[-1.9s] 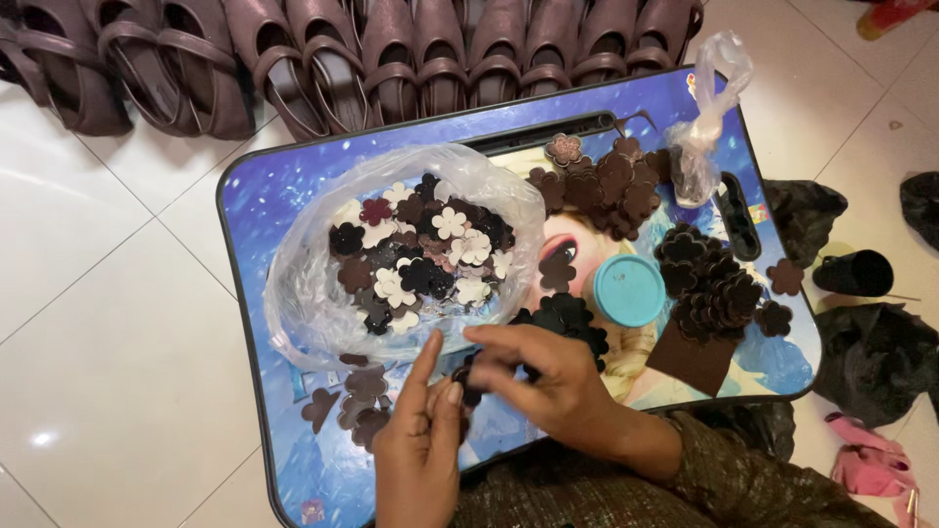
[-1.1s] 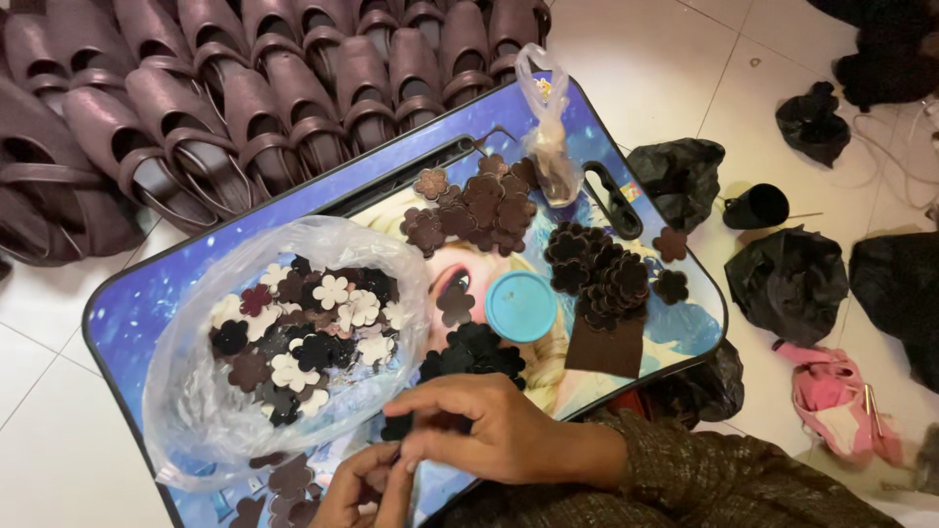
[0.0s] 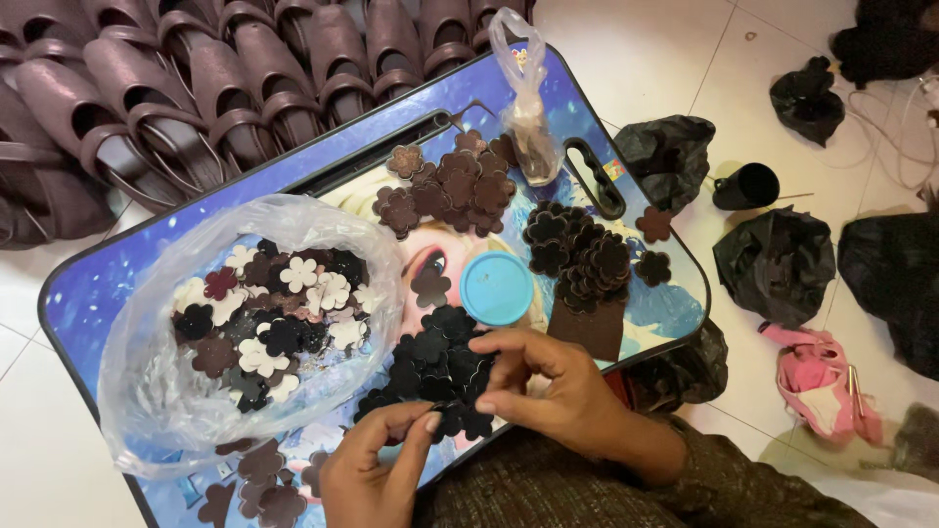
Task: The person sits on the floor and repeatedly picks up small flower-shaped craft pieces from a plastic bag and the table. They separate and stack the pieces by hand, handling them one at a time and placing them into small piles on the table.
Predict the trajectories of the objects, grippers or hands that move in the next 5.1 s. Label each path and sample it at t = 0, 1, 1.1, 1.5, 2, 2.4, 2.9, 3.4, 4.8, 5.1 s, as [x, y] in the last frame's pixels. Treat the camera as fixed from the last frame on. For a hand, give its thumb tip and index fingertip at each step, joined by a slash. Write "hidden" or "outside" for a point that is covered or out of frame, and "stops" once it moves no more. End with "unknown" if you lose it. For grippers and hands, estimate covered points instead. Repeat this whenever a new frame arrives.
black flower piece: [506, 384] [563, 334] [564, 333] hidden hidden hidden [554, 336] stops
black flower piece: [282, 336] [282, 336] [282, 336] [282, 336] [282, 336] [289, 330] [332, 374] [326, 350] hidden hidden
white flower piece: hidden hidden hidden hidden hidden hidden [246, 353] [246, 353] [254, 341] [270, 335]
left hand: [434, 417]/[430, 406] [316, 487]/[301, 476] [346, 485]/[320, 472] [390, 467]/[372, 453] [339, 441]/[324, 426] [313, 334]/[287, 321] [350, 370]/[350, 351] [333, 351]/[339, 339] [303, 344]/[291, 332] [324, 330]/[297, 309]
right hand: [485, 407]/[472, 350] [577, 336]/[575, 278] [577, 327]/[578, 277] [541, 358]/[533, 320] [517, 353]/[508, 320] [507, 364]/[498, 334] [358, 395]/[333, 318] [361, 319]/[338, 282] [442, 360]/[415, 318] [449, 386]/[414, 328]

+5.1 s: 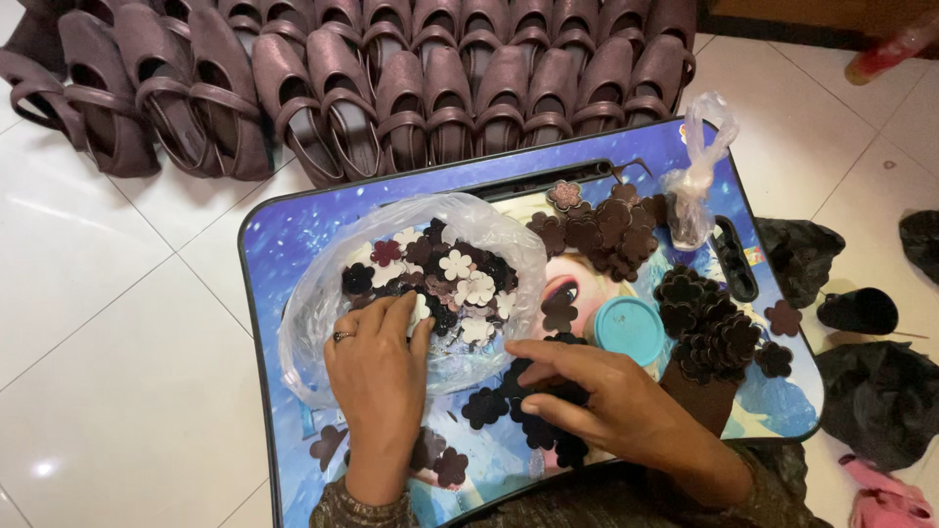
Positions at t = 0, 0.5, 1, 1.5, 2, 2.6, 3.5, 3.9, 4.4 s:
white flower piece: [418, 309] [439, 331] [446, 337] [464, 296] hidden hidden hidden hidden hidden
left hand: [425, 320]/[409, 295] [420, 338]/[427, 324] [422, 334]/[423, 302] [415, 329]/[414, 330] [426, 330]/[420, 307] [432, 338]/[412, 303] [433, 332]/[413, 302] [445, 332]/[424, 294] [412, 332]/[402, 315]
right hand: [529, 409]/[511, 345] [465, 363]/[465, 278] [450, 339]/[444, 298] [454, 307]/[457, 258] [468, 318]/[454, 263] [472, 297]/[466, 246] [465, 323]/[456, 278] [467, 318]/[460, 272] [476, 320]/[475, 276]

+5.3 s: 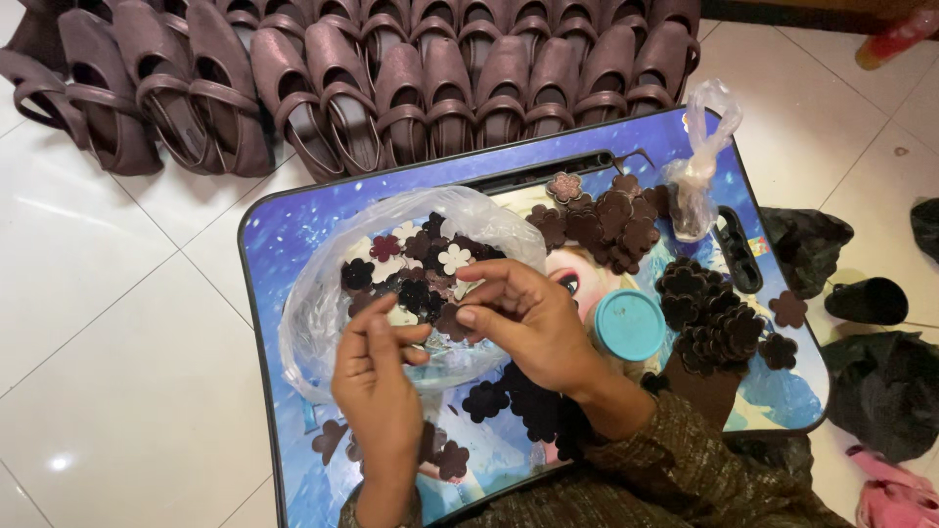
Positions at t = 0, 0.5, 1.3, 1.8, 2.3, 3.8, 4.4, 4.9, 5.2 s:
brown flower piece: [455, 323] [469, 329] [507, 431] stops
left hand: [387, 318]/[396, 298] [384, 329]/[374, 304] [397, 326]/[397, 324] [405, 323]/[397, 321] [429, 344]/[396, 313] [412, 316]/[411, 295] [422, 312]/[423, 289] [409, 304]/[398, 282] [429, 298]/[405, 288]
right hand: [466, 317]/[460, 276] [476, 323]/[462, 286] [467, 342]/[452, 297] [476, 313]/[467, 288] [466, 324]/[460, 275] [498, 296]/[502, 269] [493, 297]/[494, 266] [503, 297]/[489, 262] [506, 300]/[487, 255]

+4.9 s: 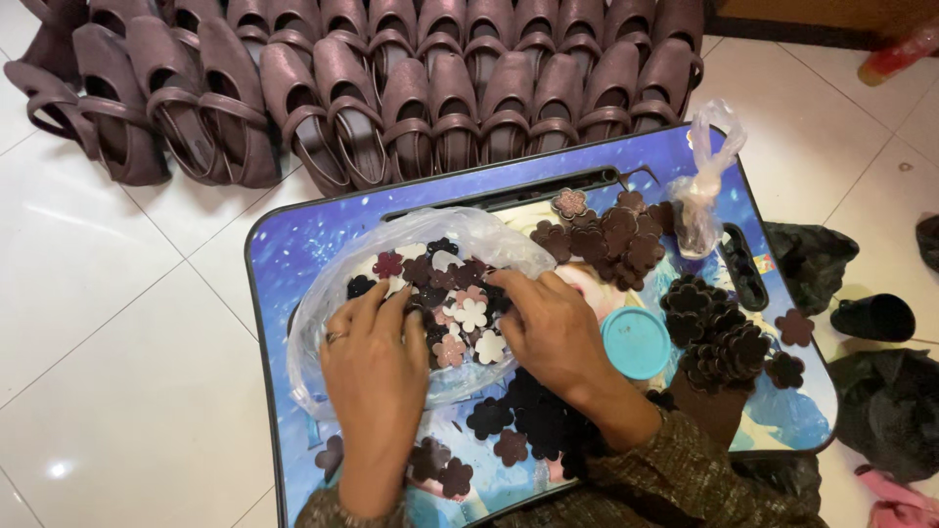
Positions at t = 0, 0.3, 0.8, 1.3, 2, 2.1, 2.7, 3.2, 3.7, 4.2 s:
black flower piece: hidden hidden hidden [439, 254] [461, 316] [467, 324] [465, 315] hidden hidden hidden
white flower piece: hidden hidden hidden hidden hidden hidden hidden [444, 317] [474, 316] [470, 317]
left hand: [413, 316]/[402, 295] [432, 311]/[409, 301] [383, 353]/[373, 350] [441, 259]/[427, 242] [448, 330]/[445, 322] [446, 332]/[444, 326] [417, 326]/[417, 339] [439, 337]/[422, 296] [430, 326]/[427, 310] [378, 318]/[369, 304]
right hand: [507, 310]/[493, 275] [509, 313]/[491, 268] [507, 315]/[488, 269] [506, 318]/[488, 269] [470, 319]/[472, 273] [485, 301]/[482, 262] [477, 320]/[483, 276] [481, 335]/[463, 303] [476, 324]/[478, 272] [482, 321]/[483, 266]

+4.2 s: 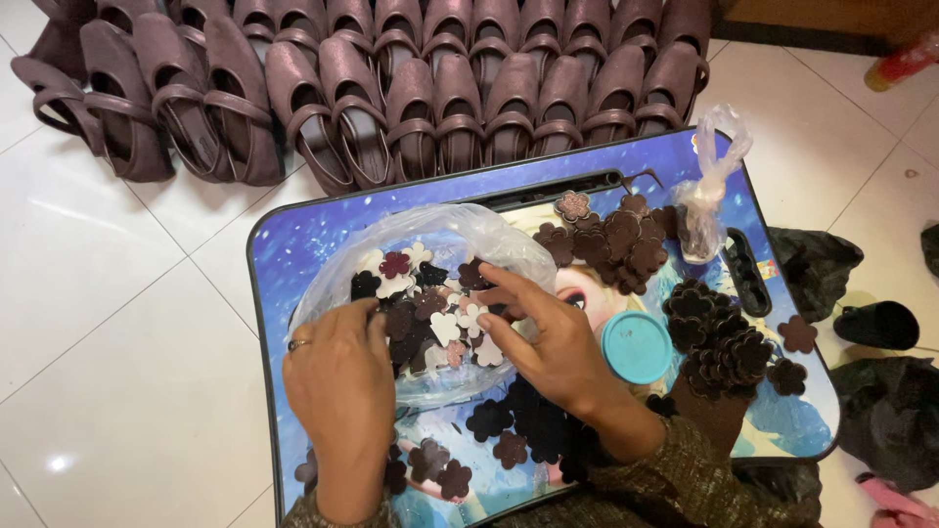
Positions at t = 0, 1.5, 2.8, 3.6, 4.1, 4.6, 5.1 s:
white flower piece: hidden hidden [448, 310] [457, 310] [470, 360] [485, 417] [501, 480]
left hand: [378, 317]/[370, 303] [416, 288]/[405, 282] [454, 325]/[443, 294] [451, 327]/[400, 277] [410, 324]/[413, 318] [483, 303]/[468, 281] [416, 325]/[401, 305]
right hand: [482, 323]/[485, 267] [520, 305]/[531, 222] [480, 317]/[489, 251] [506, 304]/[508, 251] [542, 294]/[560, 247] [530, 382]/[519, 347] [510, 292]/[481, 260]

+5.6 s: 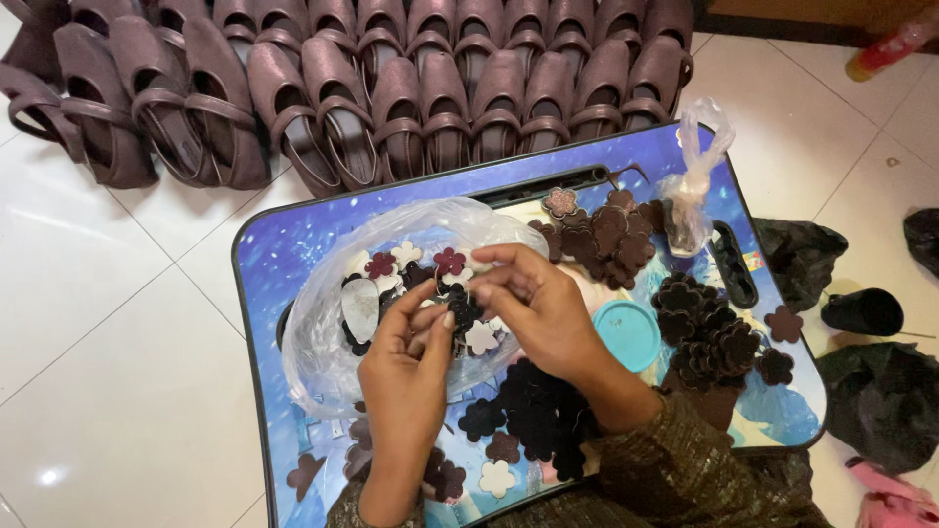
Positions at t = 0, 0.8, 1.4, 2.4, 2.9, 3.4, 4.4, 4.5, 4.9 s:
black flower piece: [461, 307] [450, 311] [446, 311] [450, 331] [484, 406] hidden hidden hidden hidden
left hand: [448, 319]/[431, 285] [425, 324]/[398, 295] [444, 317]/[420, 283] [438, 330]/[440, 308] [496, 397]/[495, 373] [474, 343]/[468, 327] [462, 361]/[450, 321] [461, 361]/[449, 322] [463, 355]/[444, 327]
right hand: [483, 291]/[475, 258] [454, 330]/[461, 248] [461, 324]/[447, 279] [497, 306]/[499, 279] [504, 304]/[493, 268] [510, 293]/[506, 252] [491, 323]/[476, 260] [494, 317]/[481, 260] [500, 313]/[486, 265]

